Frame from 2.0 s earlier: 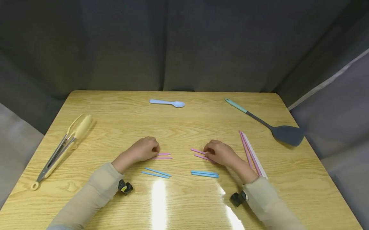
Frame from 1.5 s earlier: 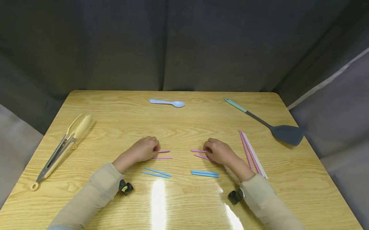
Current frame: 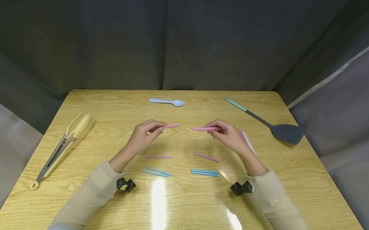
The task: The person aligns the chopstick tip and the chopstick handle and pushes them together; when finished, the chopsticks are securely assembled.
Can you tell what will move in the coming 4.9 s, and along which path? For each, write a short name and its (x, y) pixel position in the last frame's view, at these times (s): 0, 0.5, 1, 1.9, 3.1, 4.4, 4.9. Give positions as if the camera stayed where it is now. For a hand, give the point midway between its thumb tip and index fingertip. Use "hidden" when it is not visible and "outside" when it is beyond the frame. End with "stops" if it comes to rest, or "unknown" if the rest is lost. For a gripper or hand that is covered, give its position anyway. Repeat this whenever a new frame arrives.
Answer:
pink chopstick tip: (170, 127) (174, 128) (178, 129) (179, 128) (177, 128) (252, 132) (251, 138)
pink chopstick handle: (205, 129) (204, 127) (202, 128) (201, 128) (196, 127) (262, 151) (263, 156)
left hand: (171, 127) (176, 129) (179, 129) (180, 129) (181, 128) (172, 125) (171, 134)
right hand: (212, 129) (209, 127) (207, 128) (204, 128) (205, 129) (269, 156) (268, 160)

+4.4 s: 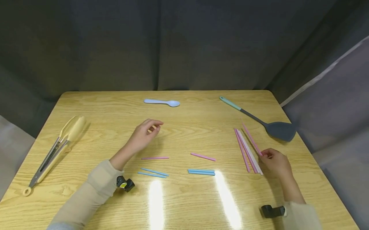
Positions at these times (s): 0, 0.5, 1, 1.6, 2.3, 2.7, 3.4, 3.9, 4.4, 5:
pink chopstick tip: (246, 130) (246, 137) (243, 139) stops
pink chopstick handle: (257, 148) (257, 154) (256, 161) stops
pink chopstick tip: (155, 158) (155, 158) (155, 158) (155, 158) (160, 158) (161, 154) (164, 133) (170, 133) (174, 135) (174, 136)
pink chopstick handle: (203, 157) (203, 157) (203, 157) (203, 157) (200, 156) (202, 152) (203, 135) (201, 133) (198, 135) (194, 136)
left hand: (168, 126) (168, 134) (167, 146) (165, 155) (164, 156) (167, 153) (169, 134) (174, 133) (177, 134) (179, 135)
right hand: (264, 154) (263, 157) (260, 157) (230, 148) (210, 157) (212, 152) (209, 135) (207, 133) (204, 135) (203, 136)

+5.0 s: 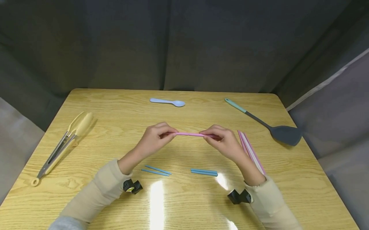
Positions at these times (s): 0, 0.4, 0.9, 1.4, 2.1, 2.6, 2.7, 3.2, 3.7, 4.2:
pink chopstick tip: (179, 134) (180, 136) (179, 135) (183, 132) (233, 122) (254, 137) (252, 140) (248, 140) stops
pink chopstick handle: (198, 135) (197, 137) (197, 136) (202, 134) (247, 137) (265, 154) (263, 156) (262, 163) stops
left hand: (183, 134) (184, 137) (183, 137) (187, 133) (173, 123) (171, 124) (170, 125) (169, 127) (171, 155) (165, 167)
right hand: (207, 136) (208, 138) (207, 137) (212, 136) (255, 143) (271, 160) (270, 160) (265, 158) (230, 157) (211, 168)

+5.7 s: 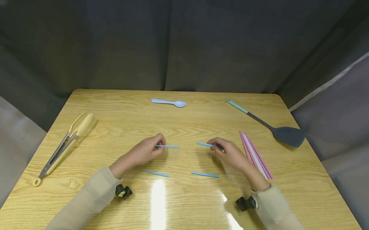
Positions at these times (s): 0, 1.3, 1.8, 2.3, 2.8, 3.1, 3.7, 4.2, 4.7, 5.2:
blue chopstick tip: (167, 146) (178, 131) (178, 133) (179, 135) (181, 135) (183, 135) (196, 126) (232, 133) (241, 139) (242, 140)
blue chopstick handle: (207, 145) (204, 132) (202, 133) (200, 136) (200, 135) (202, 136) (214, 138) (241, 149) (246, 155) (247, 158)
left hand: (170, 145) (182, 132) (183, 133) (183, 135) (185, 136) (187, 135) (181, 130) (175, 133) (174, 135) (173, 155)
right hand: (215, 145) (209, 133) (209, 134) (209, 136) (209, 136) (211, 138) (226, 144) (249, 156) (252, 159) (241, 155)

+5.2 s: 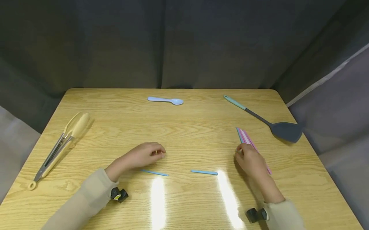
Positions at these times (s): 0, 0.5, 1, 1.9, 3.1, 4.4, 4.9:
blue chopstick tip: (155, 173) (157, 174) (158, 175) (165, 144) (178, 135) stops
blue chopstick handle: (204, 172) (200, 172) (202, 172) (208, 145) (202, 136) (199, 136) (198, 135)
left hand: (171, 154) (167, 172) (164, 173) (172, 143) (180, 135) stops
right hand: (240, 151) (211, 169) (208, 173) (214, 145) (207, 137) stops

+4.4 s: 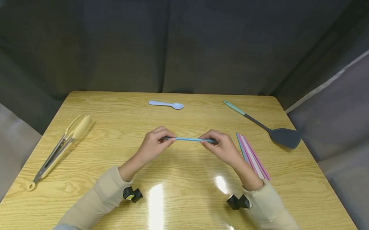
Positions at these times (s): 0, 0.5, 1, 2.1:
blue chopstick tip: (179, 139) (179, 138) (182, 137) (234, 137)
blue chopstick handle: (199, 140) (198, 138) (201, 140) (241, 154)
left hand: (182, 139) (182, 138) (185, 136) (177, 133)
right hand: (205, 141) (206, 140) (209, 142) (247, 160)

